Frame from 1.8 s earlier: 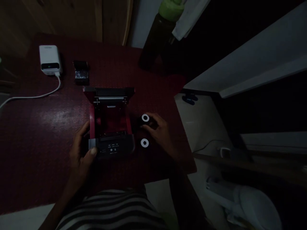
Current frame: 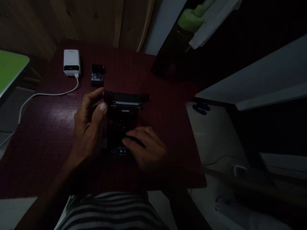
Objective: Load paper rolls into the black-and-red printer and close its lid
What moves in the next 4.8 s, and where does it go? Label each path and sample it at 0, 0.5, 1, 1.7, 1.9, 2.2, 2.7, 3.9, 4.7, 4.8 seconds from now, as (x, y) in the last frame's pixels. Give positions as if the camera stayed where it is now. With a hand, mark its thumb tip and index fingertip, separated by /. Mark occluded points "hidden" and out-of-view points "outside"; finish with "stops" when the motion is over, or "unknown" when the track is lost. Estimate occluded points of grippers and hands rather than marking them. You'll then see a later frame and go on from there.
black paper roll with white end: (122, 127) hidden hidden hidden (124, 130) (124, 130) (118, 123) (157, 123) stops
black paper roll with white end: (153, 148) (153, 148) (153, 148) (153, 148) (153, 148) (153, 148) (153, 148) (153, 148) (132, 132) (122, 126)
left hand: (104, 101)/(107, 90) (110, 128)/(103, 114) (108, 133)/(104, 118) (104, 139)/(103, 122) stops
right hand: (130, 139)/(121, 142) (129, 147)/(122, 143) (134, 148)/(127, 135) (134, 156)/(149, 138) (133, 156)/(147, 139) (142, 147)/(143, 135) (121, 122)/(115, 122) (155, 129)/(158, 120) (141, 137)/(130, 128) (129, 129)/(120, 125)

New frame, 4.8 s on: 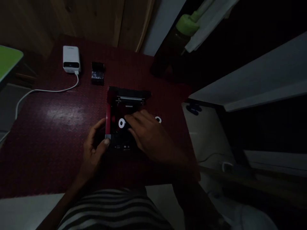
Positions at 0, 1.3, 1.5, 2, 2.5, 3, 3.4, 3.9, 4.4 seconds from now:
black paper roll with white end: (125, 123) (126, 123) (127, 123) hidden hidden hidden hidden (126, 123) (120, 120)
left hand: (108, 136)/(106, 119) (107, 105)/(105, 91) unknown
right hand: (132, 126)/(123, 122) (127, 135)/(123, 140) (128, 133)/(123, 140) (132, 140)/(125, 144) (133, 141)/(126, 140) (139, 153)/(144, 138) (136, 152)/(143, 138) (135, 125)/(124, 122) (122, 121)/(116, 120)

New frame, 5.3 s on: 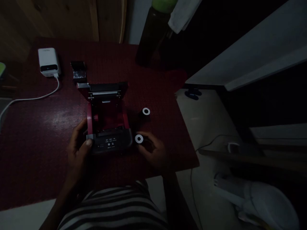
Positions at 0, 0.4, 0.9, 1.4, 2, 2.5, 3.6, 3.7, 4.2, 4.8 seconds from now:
black paper roll with white end: (145, 113) (145, 113) (159, 122) (106, 119) (105, 119) (106, 120) hidden hidden hidden (106, 122)
left hand: (91, 136)/(88, 118) (92, 136)/(87, 118) (91, 137)/(88, 119) (91, 138)/(87, 119) (91, 138)/(88, 120) (77, 89)/(85, 88) (91, 134)/(88, 119) (91, 136)/(88, 120) (92, 134)/(90, 119) (90, 136)/(89, 119)
right hand: (138, 145)/(135, 134) (150, 122)/(151, 114) (146, 126)/(135, 111) (111, 119)/(107, 122) (113, 120)/(100, 123) (110, 131)/(105, 134) (121, 140)/(110, 126) (127, 139)/(120, 124) (128, 143)/(130, 126) (124, 128)/(113, 122)

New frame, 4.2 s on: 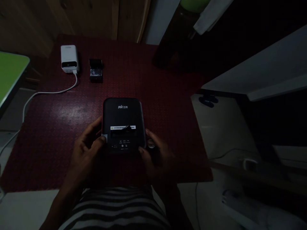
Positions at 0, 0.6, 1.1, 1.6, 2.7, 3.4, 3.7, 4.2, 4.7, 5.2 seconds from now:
black paper roll with white end: hidden (122, 122) (119, 118) (162, 111) (155, 120) stops
black paper roll with white end: (151, 144) (151, 144) (151, 144) (151, 144) (152, 142) (119, 118) (119, 119) (122, 121) hidden hidden
left hand: (107, 133)/(105, 117) (104, 134)/(103, 117) (104, 134)/(103, 117) (104, 134)/(102, 116) (104, 134)/(102, 117) (104, 134)/(103, 117) (104, 134)/(103, 117) (95, 86)/(104, 87) (109, 126)/(103, 109) (107, 128)/(103, 112)
right hand: (141, 146)/(145, 130) (140, 131)/(129, 124) (121, 121)/(115, 120) (156, 118)/(161, 107) (152, 146)/(148, 138) (124, 119)/(119, 124) (125, 122)/(113, 123) (124, 130)/(118, 134) (128, 139)/(122, 139) (131, 142)/(127, 133)

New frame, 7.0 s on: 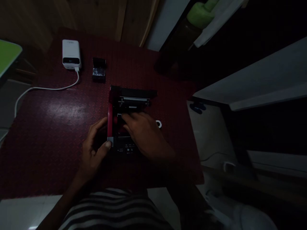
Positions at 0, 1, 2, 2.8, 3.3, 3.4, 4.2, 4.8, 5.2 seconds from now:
black paper roll with white end: (158, 124) (158, 124) (158, 124) (158, 124) (158, 123) (167, 122) (123, 121) (126, 123) hidden
black paper roll with white end: (122, 121) (123, 113) (171, 160) (155, 153) stops
right hand: (126, 122)/(119, 122) (125, 120)/(122, 117) (164, 163)/(163, 156) (159, 160)/(155, 142) (156, 128)/(156, 121) (165, 128)/(166, 120) (129, 121)/(122, 123) (134, 137)/(121, 137) (136, 140)/(129, 141)

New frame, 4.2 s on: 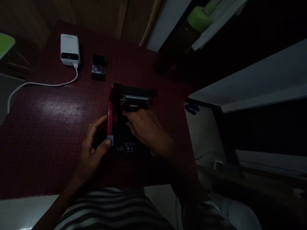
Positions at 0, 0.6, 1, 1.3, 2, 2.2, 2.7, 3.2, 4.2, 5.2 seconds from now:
black paper roll with white end: (123, 119) (127, 122) hidden hidden hidden hidden hidden (129, 124) (121, 116) (166, 123)
right hand: (129, 120)/(122, 122) (135, 135)/(122, 135) (137, 139)/(129, 139) (138, 143)/(131, 140) (149, 147)/(153, 131) (146, 149)/(153, 131) (142, 149)/(157, 128) (145, 148)/(152, 132) (124, 117)/(118, 112) (162, 124)/(165, 119)

